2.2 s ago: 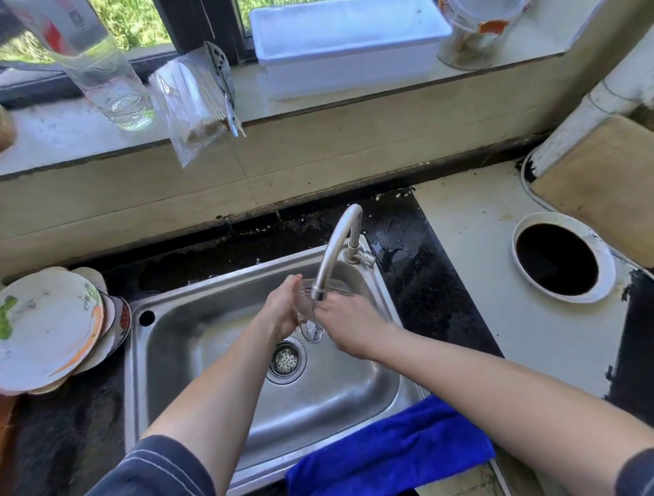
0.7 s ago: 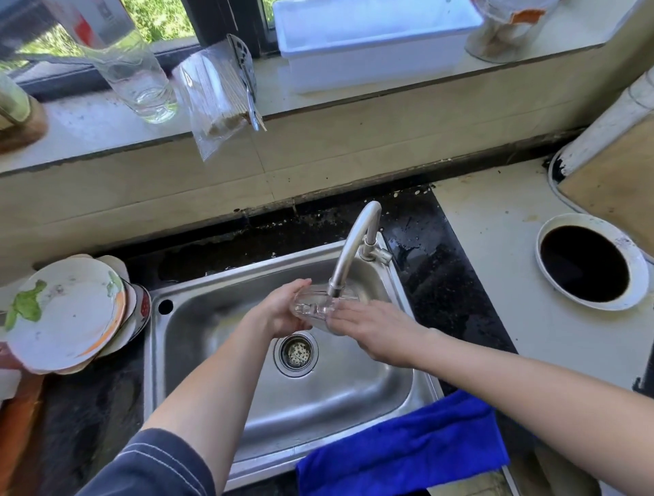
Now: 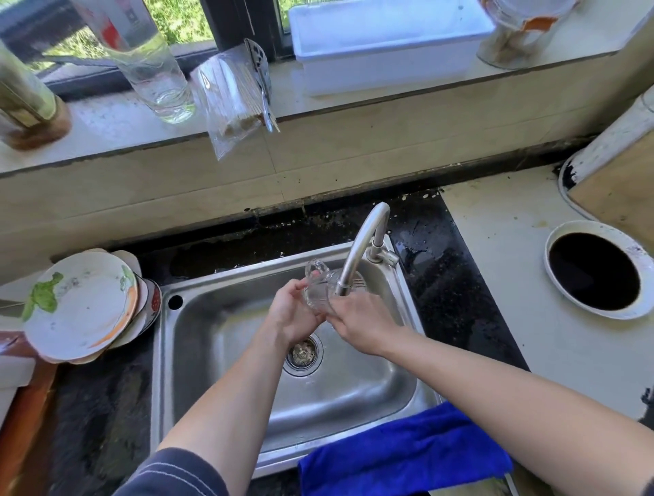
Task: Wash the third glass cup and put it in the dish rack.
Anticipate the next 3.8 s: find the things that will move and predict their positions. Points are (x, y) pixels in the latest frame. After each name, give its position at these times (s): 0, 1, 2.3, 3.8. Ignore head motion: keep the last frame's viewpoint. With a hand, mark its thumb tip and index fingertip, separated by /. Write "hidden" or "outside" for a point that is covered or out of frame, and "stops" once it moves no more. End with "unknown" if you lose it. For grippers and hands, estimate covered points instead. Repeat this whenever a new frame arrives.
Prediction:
clear glass mug with handle: (327, 290) (322, 294) (322, 312) (338, 306)
left hand: (314, 284)/(327, 278) (310, 276)/(330, 289) (314, 286)/(325, 301) (316, 282)/(319, 300)
right hand: (328, 310)/(325, 299) (322, 318)/(327, 312) (341, 334)/(317, 316) (334, 282)/(343, 277)

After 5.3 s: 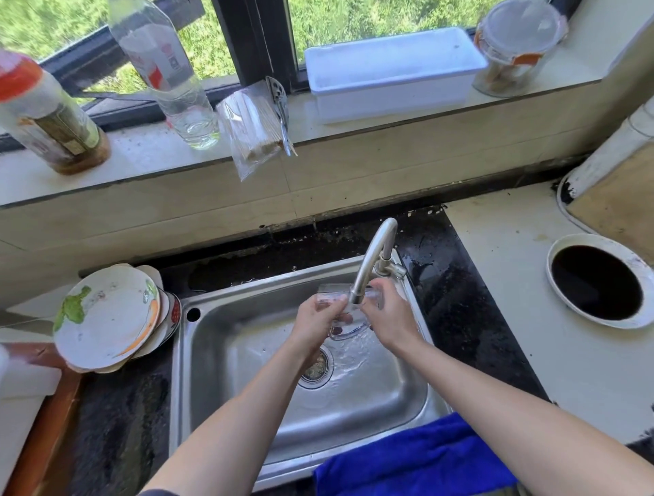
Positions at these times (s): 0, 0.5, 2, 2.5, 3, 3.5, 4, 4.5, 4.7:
clear glass mug with handle: (348, 306) (353, 307) (343, 309) (360, 304) (352, 308) (343, 314) (331, 319) (352, 310) (363, 310)
left hand: (342, 295)/(341, 304) (338, 287)/(345, 303) (315, 330)/(326, 303) (340, 315)/(347, 314) (346, 316)/(349, 324) (324, 302)/(332, 311) (316, 331)/(314, 331) (338, 316)/(339, 303) (351, 315)/(343, 320)
right hand: (355, 294)/(366, 286) (360, 296)/(370, 291) (357, 282)/(351, 305) (354, 271)/(354, 289) (360, 285)/(358, 292) (362, 283)/(353, 292) (342, 298)/(337, 295) (346, 316)/(358, 288) (353, 316)/(359, 279)

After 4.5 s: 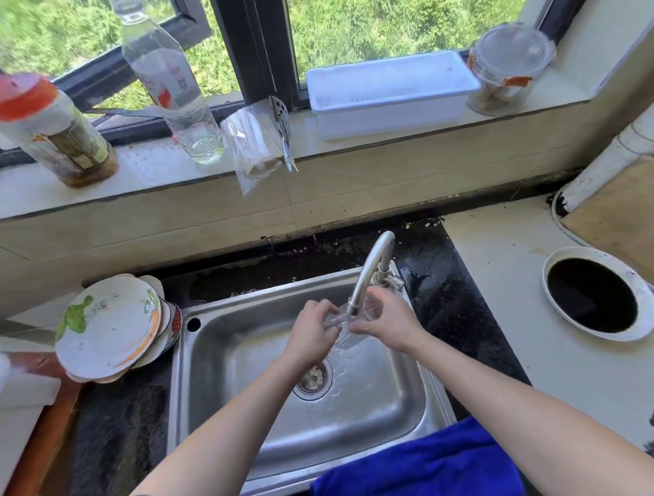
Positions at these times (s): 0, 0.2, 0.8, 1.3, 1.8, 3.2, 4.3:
clear glass mug with handle: (350, 321) (361, 321) (364, 317) (351, 329) (331, 345) hidden hidden
left hand: (337, 327)/(338, 314) (349, 326)/(341, 331) (354, 327)/(353, 331) (344, 357)/(347, 358) (327, 381)/(327, 373) outside unknown
right hand: (345, 328)/(356, 299) (351, 327)/(358, 290) (393, 282)/(397, 288) (379, 298)/(381, 312) (327, 341)/(347, 325) unknown

